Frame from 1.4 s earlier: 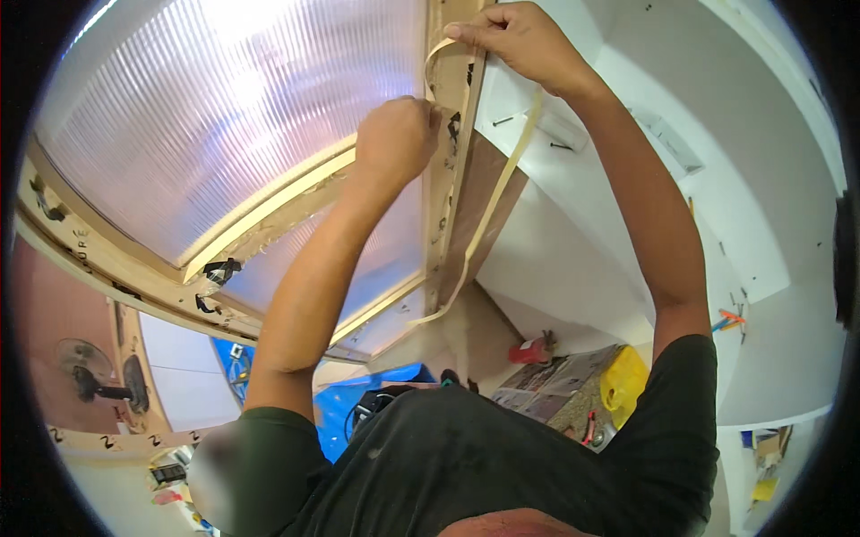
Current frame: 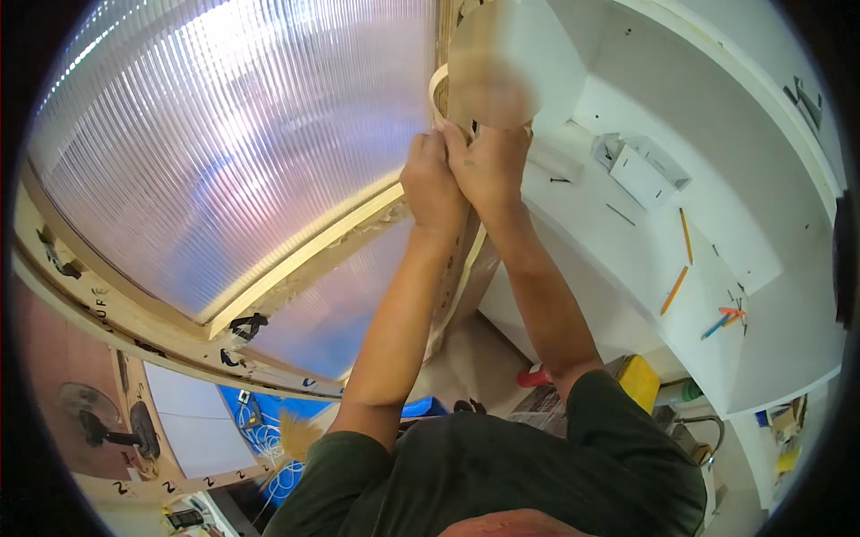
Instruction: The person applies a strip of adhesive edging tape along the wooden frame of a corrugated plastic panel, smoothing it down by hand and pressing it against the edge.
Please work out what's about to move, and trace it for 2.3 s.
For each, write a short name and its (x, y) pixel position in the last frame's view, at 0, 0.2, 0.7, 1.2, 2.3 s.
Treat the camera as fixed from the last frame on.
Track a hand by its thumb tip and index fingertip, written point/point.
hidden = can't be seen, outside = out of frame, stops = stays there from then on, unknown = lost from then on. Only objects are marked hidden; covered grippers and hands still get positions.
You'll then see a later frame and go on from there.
long cream edging tape strip: (478, 244) (500, 240) (539, 203) (494, 257) (504, 228)
right hand: (446, 121)/(477, 77) (441, 104)/(451, 61) (486, 98)/(481, 95) (451, 114)/(461, 110) (470, 121)/(473, 120)

